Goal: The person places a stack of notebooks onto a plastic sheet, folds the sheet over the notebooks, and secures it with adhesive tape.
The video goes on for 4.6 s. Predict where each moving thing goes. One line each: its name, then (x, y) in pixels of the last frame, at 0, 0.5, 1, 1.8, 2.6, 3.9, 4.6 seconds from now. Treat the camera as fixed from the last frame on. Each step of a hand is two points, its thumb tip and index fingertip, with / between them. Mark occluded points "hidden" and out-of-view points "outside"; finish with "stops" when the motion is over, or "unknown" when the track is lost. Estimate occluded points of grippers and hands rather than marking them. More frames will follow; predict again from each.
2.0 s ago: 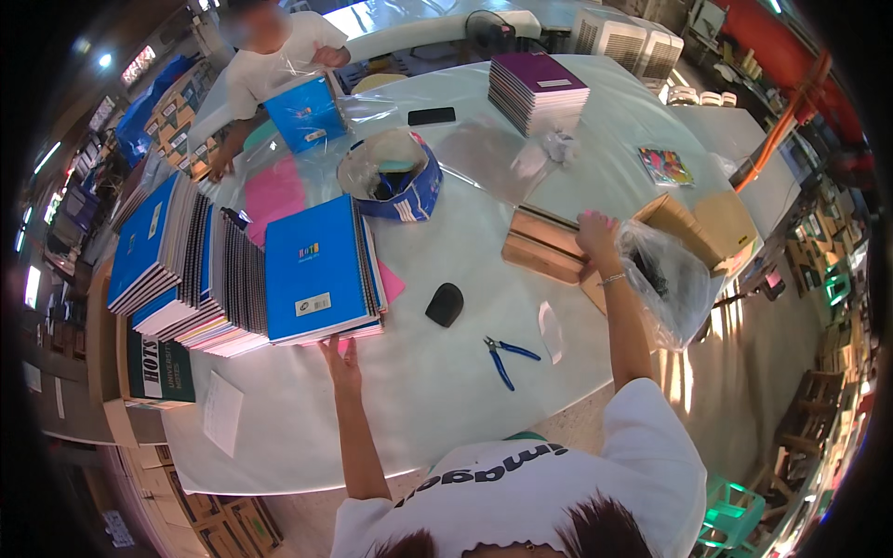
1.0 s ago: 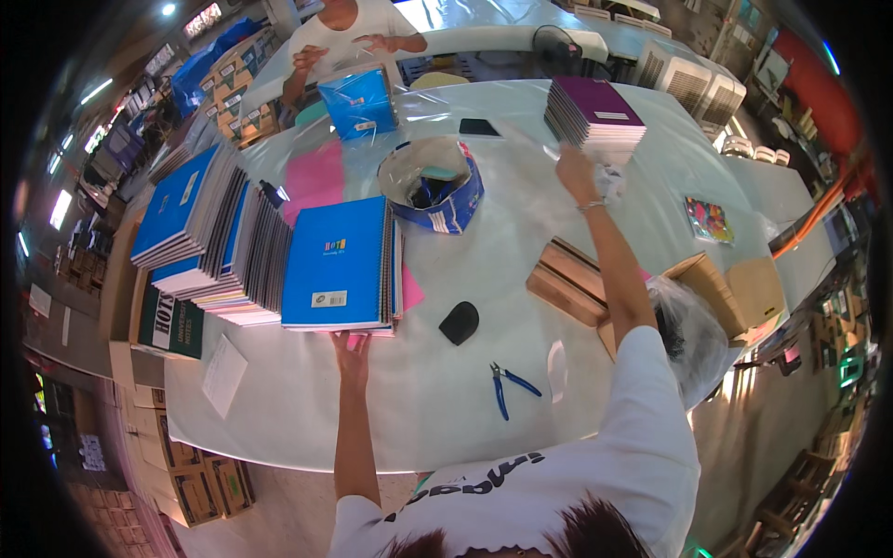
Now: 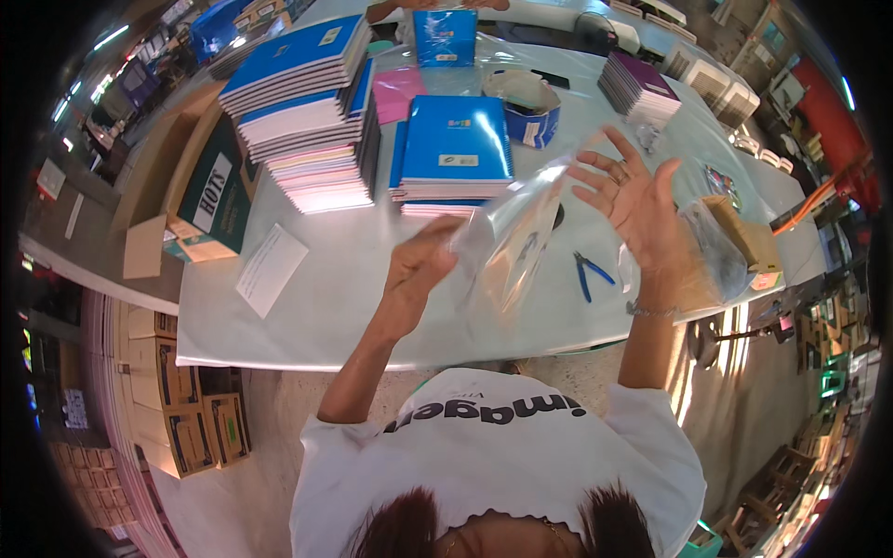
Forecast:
clear plastic sheet: (513, 230) (369, 272) (385, 301) (374, 302) (373, 309) (385, 304) (384, 312)
left hand: (450, 246)/(479, 236) (261, 214)/(275, 208) (326, 261)/(316, 248) (476, 321)/(463, 314) (465, 333)/(467, 331) (307, 249)/(299, 251) (317, 293)/(324, 266)
right hand: (670, 154)/(607, 128) (479, 272)/(478, 265) (467, 246)/(466, 250) (490, 309)/(482, 303) (474, 310)/(473, 303) (485, 285)/(486, 276) (486, 284)/(485, 276)

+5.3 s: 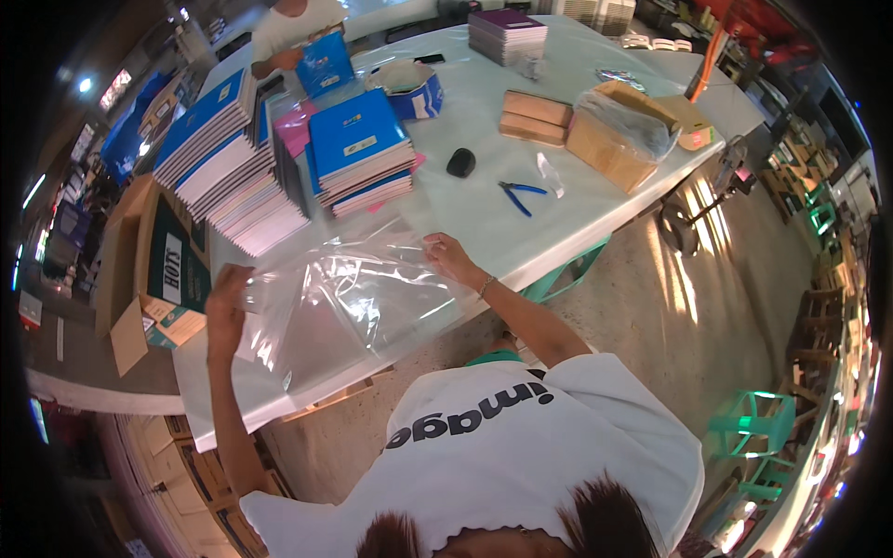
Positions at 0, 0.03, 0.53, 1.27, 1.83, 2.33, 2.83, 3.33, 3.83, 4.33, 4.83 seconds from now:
clear plastic sheet: (335, 296) (332, 301) (330, 266) (482, 191) (422, 259) (428, 249) (493, 235) (599, 55) (540, 76) (543, 164) (543, 157)
blue-handled pliers: (518, 194) (518, 194) (518, 194) (518, 194) (518, 194) (584, 115) (598, 113) stops
small black rounded object: (460, 163) (460, 163) (460, 163) (460, 163) (460, 163) (461, 162) (462, 161) (509, 140) (549, 123) (583, 111) (583, 111)
small clear plastic strip: (550, 174) (550, 174) (535, 164) hidden hidden hidden hidden hidden hidden hidden hidden
left hand: (236, 298)/(249, 269) (226, 296)/(237, 267) (154, 260)/(154, 243) (364, 116)/(314, 89) (246, 222)/(109, 245) (326, 209)/(209, 246) (426, 167)/(318, 208) (526, 4)/outside (410, 100)/(412, 92) (473, 237)/(459, 227) (423, 231)/(395, 228)
right hand: (431, 249)/(424, 241) (432, 248)/(426, 240) (539, 169)/(531, 162) (553, 138)/(541, 126) (515, 208)/(500, 185) (554, 143)/(544, 128) (466, 188)/(458, 174) (592, 124)/(587, 115) (617, 166)/(595, 167) (583, 135)/(573, 125) (595, 117)/(579, 110)

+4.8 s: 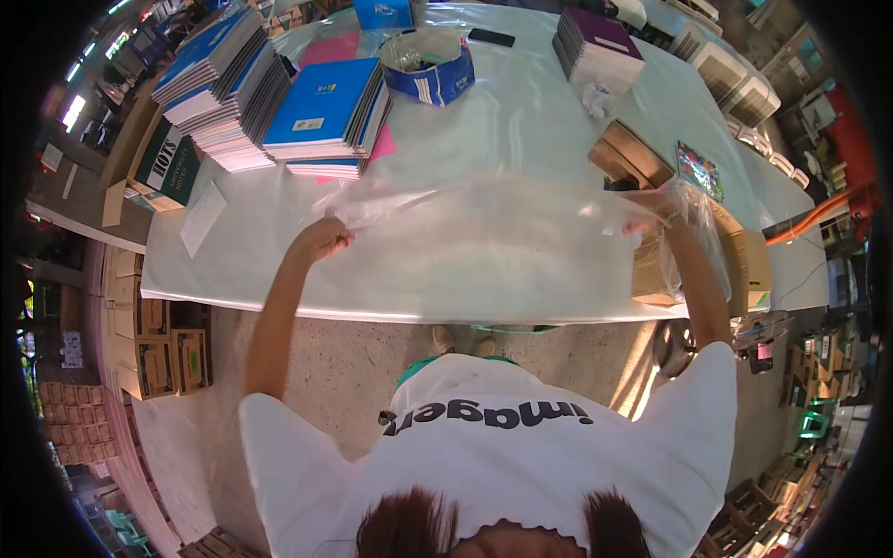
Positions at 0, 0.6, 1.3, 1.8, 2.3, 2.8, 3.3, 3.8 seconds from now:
clear plastic sheet: (495, 230) (483, 228) (485, 217) (487, 222) (476, 239) (448, 230) stops
left hand: (345, 233)/(335, 211) (354, 252)/(328, 231) (359, 275)/(357, 271) (362, 287)/(353, 279) (362, 289)/(350, 281) (334, 294)/(313, 318) (331, 279)/(329, 280) (331, 268)/(342, 266)
right hand: (632, 209)/(623, 188) (628, 248)/(620, 218) (616, 242)/(613, 214) (616, 205)/(614, 201) (604, 197)/(603, 173) (564, 190)/(573, 162) (443, 263)/(420, 248) (380, 332)/(371, 330)

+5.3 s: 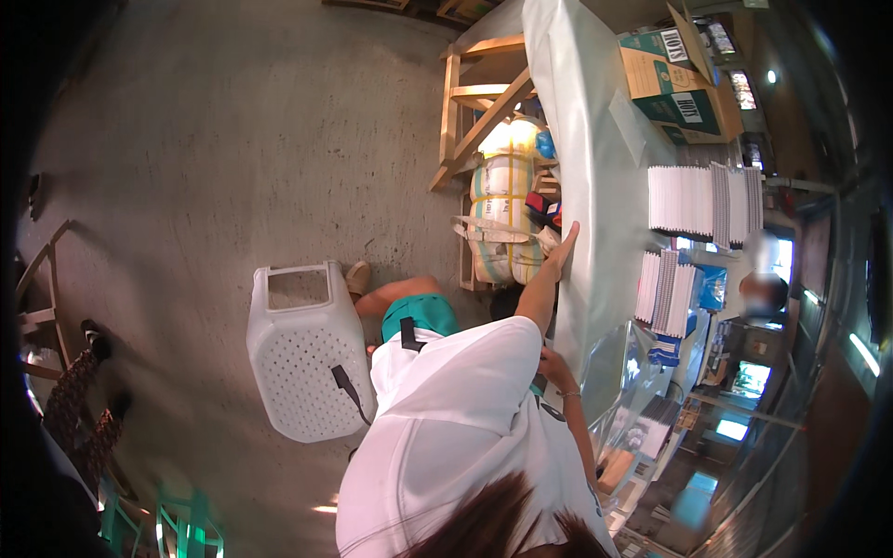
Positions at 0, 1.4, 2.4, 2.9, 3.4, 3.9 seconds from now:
right hand: (533, 359)/(531, 346) (533, 367)/(529, 352) (531, 437)/(533, 425) (553, 485)/(556, 480) (586, 535)/(593, 531) (557, 513)/(567, 514)

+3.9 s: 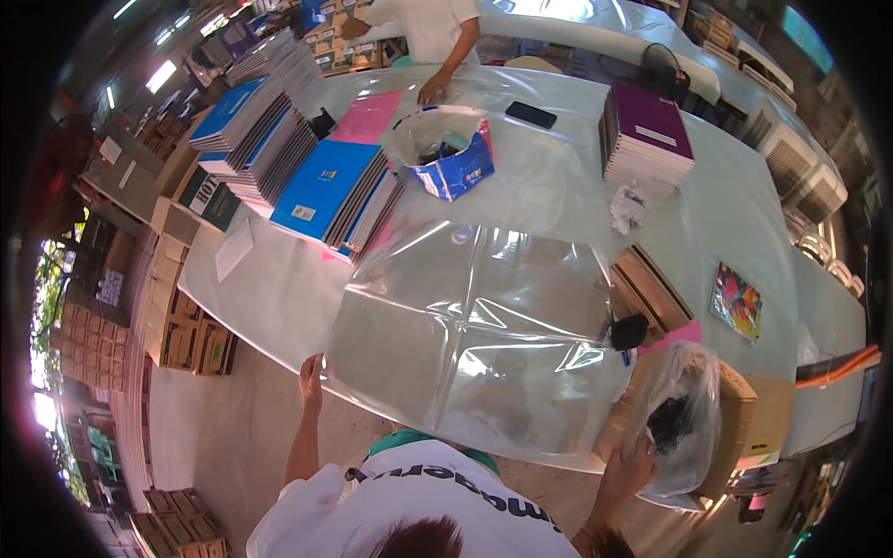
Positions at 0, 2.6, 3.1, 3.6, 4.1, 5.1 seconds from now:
left hand: (318, 357)/(321, 355) (123, 447)/(111, 445) unknown
right hand: (618, 447)/(645, 427) (386, 421)/(396, 404) (426, 423)/(429, 402) (396, 372)/(391, 357) (364, 225)/(376, 217) (356, 218)/(402, 203)

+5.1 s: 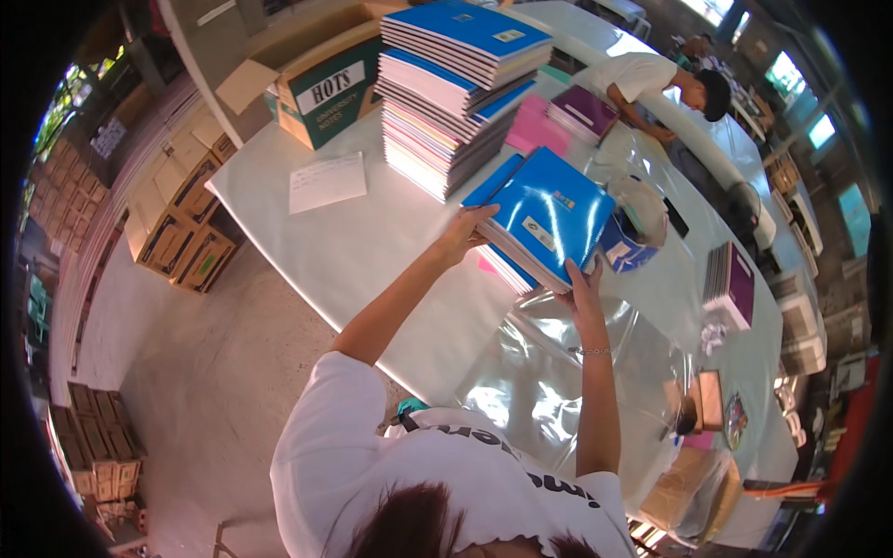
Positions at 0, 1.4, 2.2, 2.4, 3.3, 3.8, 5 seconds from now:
stack of spiral notebooks with blue front and purple back: (550, 213) (575, 213) (704, 441) (702, 460) (626, 417) (613, 422) (592, 428)
stack of blue spiral notebooks: (519, 265) (513, 280) (515, 225) (521, 208) (514, 204) stops
left hand: (491, 207)/(494, 213) (525, 221)/(495, 190) (502, 252)/(493, 247) (502, 232)/(490, 226) (573, 431)/(573, 380) (576, 436)/(574, 384) (542, 432)/(544, 416)
right hand: (569, 262)/(593, 260) (606, 267)/(599, 251) (676, 408)/(670, 376) (677, 423)/(674, 390) (607, 448)/(626, 423) (595, 447)/(606, 430) (708, 399)/(719, 391)

